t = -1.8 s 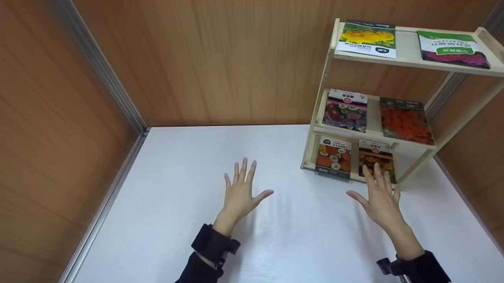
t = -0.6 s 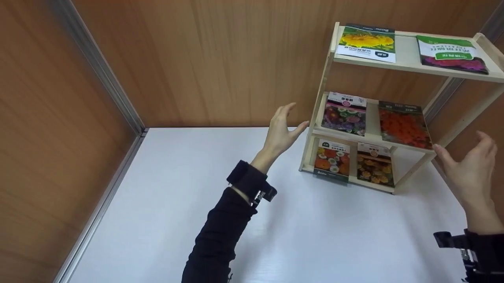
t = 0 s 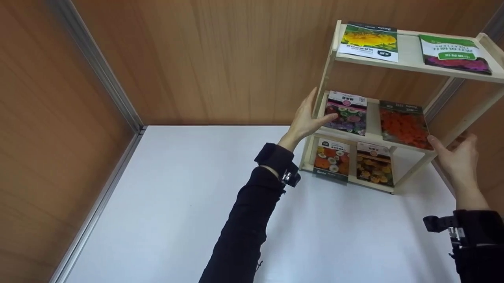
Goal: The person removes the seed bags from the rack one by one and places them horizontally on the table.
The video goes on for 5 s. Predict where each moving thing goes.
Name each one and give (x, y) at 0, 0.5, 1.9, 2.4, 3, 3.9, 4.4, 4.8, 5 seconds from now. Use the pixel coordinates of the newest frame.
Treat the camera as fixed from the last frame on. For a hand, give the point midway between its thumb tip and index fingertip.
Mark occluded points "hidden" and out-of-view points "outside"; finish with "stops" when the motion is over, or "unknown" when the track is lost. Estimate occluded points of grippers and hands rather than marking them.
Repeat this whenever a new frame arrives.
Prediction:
left hand: (322, 101) (322, 98) (319, 98) (318, 98) (318, 98) (316, 98) (317, 103) (320, 113) (327, 113)
right hand: (444, 134) (439, 134) (446, 136) (446, 134) (444, 134) (443, 135) (441, 141) (428, 151) (416, 144)

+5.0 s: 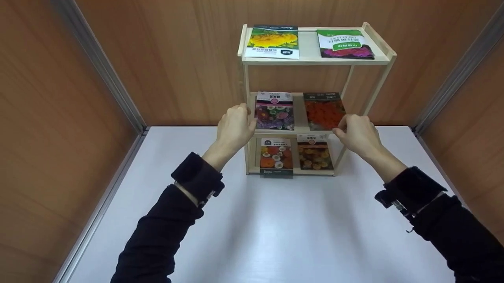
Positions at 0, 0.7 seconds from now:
left hand: (249, 117) (258, 52)
right hand: (334, 130) (312, 66)

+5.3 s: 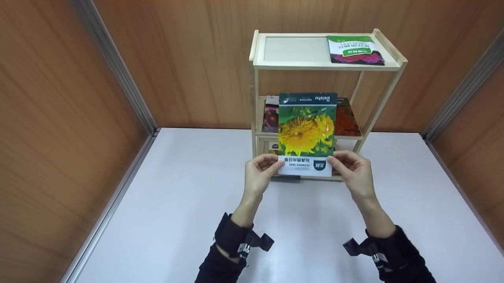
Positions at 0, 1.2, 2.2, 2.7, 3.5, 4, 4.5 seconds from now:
yellow sunflower seed bag: (306, 134) (301, 181) (305, 183) (302, 185) (302, 201) (303, 188) (297, 185)
left hand: (277, 161) (275, 200) (287, 206) (284, 206) (276, 213) (280, 205) (297, 203)
right hand: (325, 156) (315, 201) (312, 206) (307, 207) (329, 198) (328, 198) (319, 204)

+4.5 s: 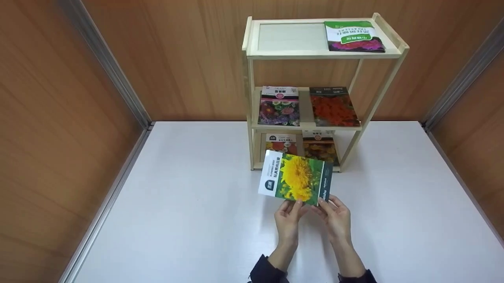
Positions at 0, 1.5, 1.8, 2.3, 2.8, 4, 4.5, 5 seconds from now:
yellow sunflower seed bag: (295, 178) (294, 197) (293, 197) (278, 202) (250, 208) (206, 204) stops
left hand: (295, 196) (275, 200) (273, 200) (257, 201) (231, 207) (185, 203) (182, 203) (201, 193)
right hand: (317, 196) (317, 199) (314, 203) (298, 211) (267, 214) (221, 208) (219, 209) (239, 203)

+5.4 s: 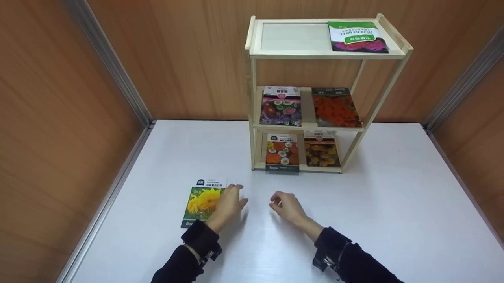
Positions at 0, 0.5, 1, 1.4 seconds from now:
left hand: (241, 194) (277, 179) (313, 139) (339, 77)
right hand: (266, 203) (302, 190) (338, 142) (363, 75)

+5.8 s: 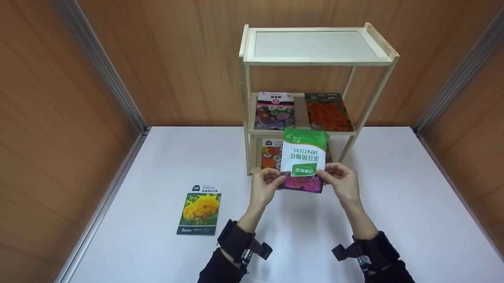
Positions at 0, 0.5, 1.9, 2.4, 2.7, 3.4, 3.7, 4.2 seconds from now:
green and white impatiens seed bag: (303, 160) (295, 182) (294, 186) (295, 199) (295, 201) (289, 185) (286, 186) (289, 193)
left hand: (279, 177) (273, 197) (279, 203) (275, 208) (271, 207) (284, 199) (281, 201) (276, 203)
right hand: (317, 171) (308, 192) (300, 202) (318, 194) (318, 198) (309, 195) (305, 199) (306, 201)

